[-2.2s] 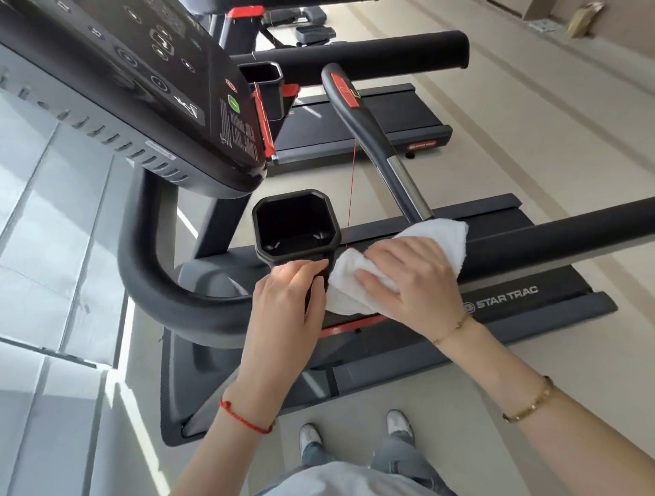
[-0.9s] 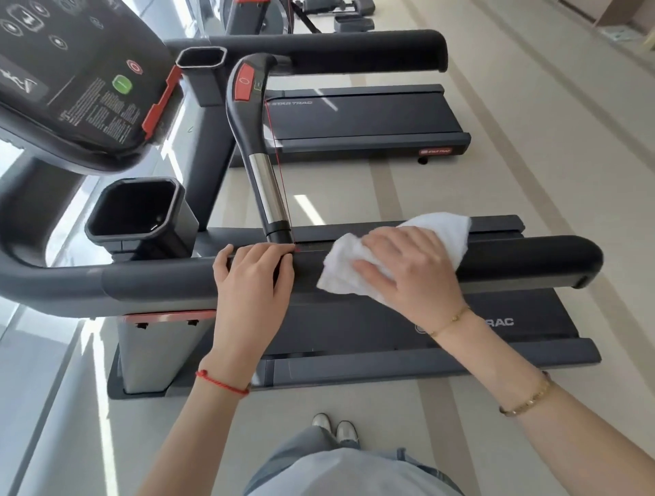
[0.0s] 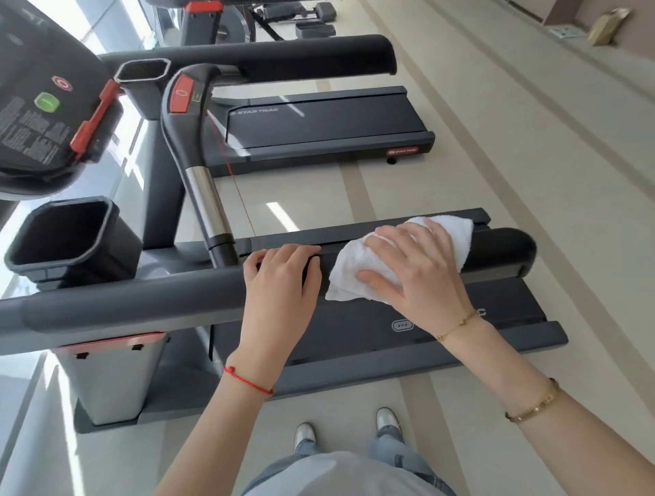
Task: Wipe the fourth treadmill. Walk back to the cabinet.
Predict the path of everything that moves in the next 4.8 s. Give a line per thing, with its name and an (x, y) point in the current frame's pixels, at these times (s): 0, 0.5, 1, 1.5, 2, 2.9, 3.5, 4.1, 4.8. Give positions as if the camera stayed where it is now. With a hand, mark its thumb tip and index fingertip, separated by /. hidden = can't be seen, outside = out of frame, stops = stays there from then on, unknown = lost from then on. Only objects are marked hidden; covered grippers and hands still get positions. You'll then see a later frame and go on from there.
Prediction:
white towel: (399, 258) (476, 246) (501, 245) (477, 244) (516, 272) outside outside outside outside
left hand: (306, 259)/(316, 253) (401, 242)/(403, 238) (414, 240)/(413, 237) (416, 239)/(416, 236) (414, 263)/(422, 248) outside outside outside outside
right hand: (363, 263)/(372, 243) (458, 240)/(455, 227) (491, 238)/(482, 228) (458, 244)/(450, 231) (487, 274)/(487, 254) outside outside outside outside

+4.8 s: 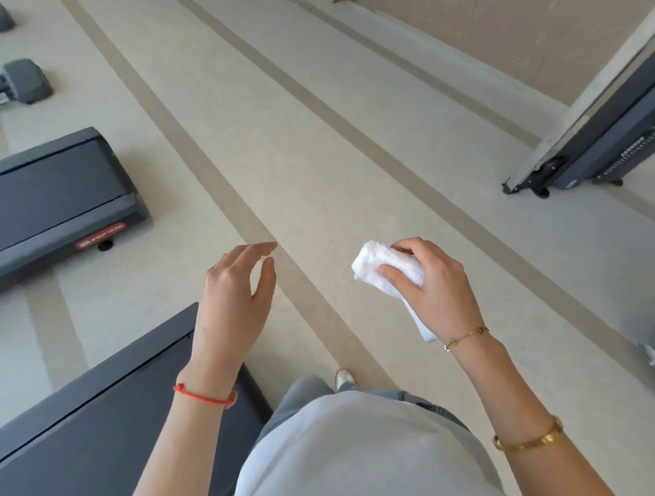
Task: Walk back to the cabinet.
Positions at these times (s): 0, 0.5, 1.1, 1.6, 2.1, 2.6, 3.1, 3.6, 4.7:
white towel: (392, 276) (335, 124) (299, 20) outside outside outside outside outside outside
left hand: (262, 261)/(272, 246) (246, 114)/(252, 108) (230, 4)/(235, 2) outside outside outside outside outside outside
right hand: (387, 265)/(394, 257) (328, 116)/(334, 116) (294, 13)/(300, 14) outside outside outside outside outside outside

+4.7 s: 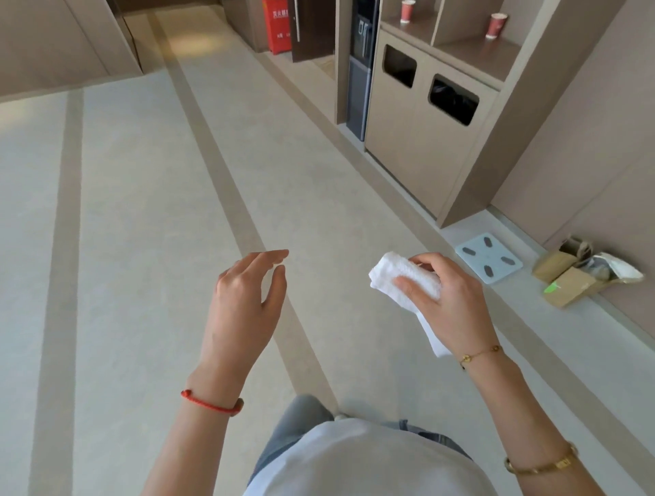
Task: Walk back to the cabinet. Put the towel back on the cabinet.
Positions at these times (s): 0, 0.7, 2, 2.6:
white towel: (409, 288) (377, 105) (485, 33) (487, 48)
left hand: (275, 270)/(284, 256) (313, 78)/(319, 75) (452, 9)/(457, 10) (467, 13)/(472, 19)
right hand: (398, 279)/(410, 271) (371, 98)/(381, 100) (483, 27)/(490, 30) (482, 39)/(489, 50)

